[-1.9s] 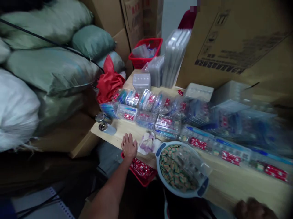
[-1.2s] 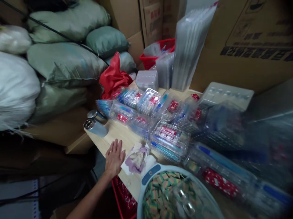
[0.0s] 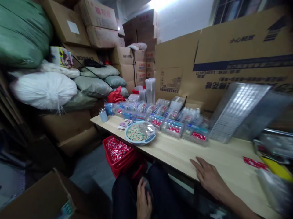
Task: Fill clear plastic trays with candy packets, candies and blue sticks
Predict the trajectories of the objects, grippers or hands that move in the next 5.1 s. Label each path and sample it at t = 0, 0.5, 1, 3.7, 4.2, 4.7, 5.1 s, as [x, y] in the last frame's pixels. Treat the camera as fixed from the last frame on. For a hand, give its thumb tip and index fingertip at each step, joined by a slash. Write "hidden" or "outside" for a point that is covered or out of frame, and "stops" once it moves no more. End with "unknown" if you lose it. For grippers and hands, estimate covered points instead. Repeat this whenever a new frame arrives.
left hand: [147, 192]/[147, 181] [156, 202]/[161, 189] [169, 168]/[175, 162] [177, 109]/[179, 106] [183, 137]/[180, 123] [171, 135]/[173, 130] [144, 125]/[140, 121]

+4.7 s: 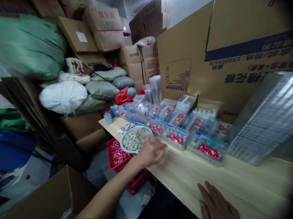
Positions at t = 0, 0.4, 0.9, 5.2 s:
left hand: [162, 150]/[167, 143] [137, 132]/[135, 128] [144, 133]/[139, 127] unknown
right hand: [203, 200]/[198, 184] [206, 199]/[201, 185] [170, 166]/[167, 157] unknown

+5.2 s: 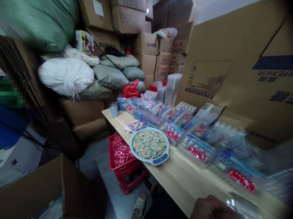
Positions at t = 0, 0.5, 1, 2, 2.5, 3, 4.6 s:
clear plastic tray: hidden hidden hidden [203, 187] [222, 200] stops

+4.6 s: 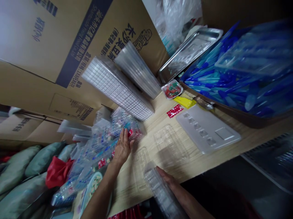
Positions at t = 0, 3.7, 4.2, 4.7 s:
stack of clear plastic trays: [161, 192] hidden [185, 67] [198, 89]
left hand: [133, 141]/[126, 129] [115, 185]/[113, 177] [146, 191]/[141, 177] [148, 186]/[147, 175]

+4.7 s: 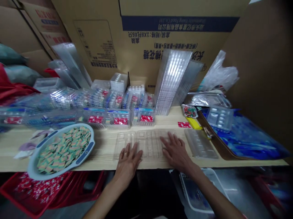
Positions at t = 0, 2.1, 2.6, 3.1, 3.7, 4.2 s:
red dotted candy packet: hidden hidden outside [108, 130] [117, 146] [121, 153]
red dotted candy packet: [181, 124] hidden hidden hidden [140, 140] [145, 154]
red dotted candy packet: [187, 125] hidden hidden hidden [147, 136] [151, 146]

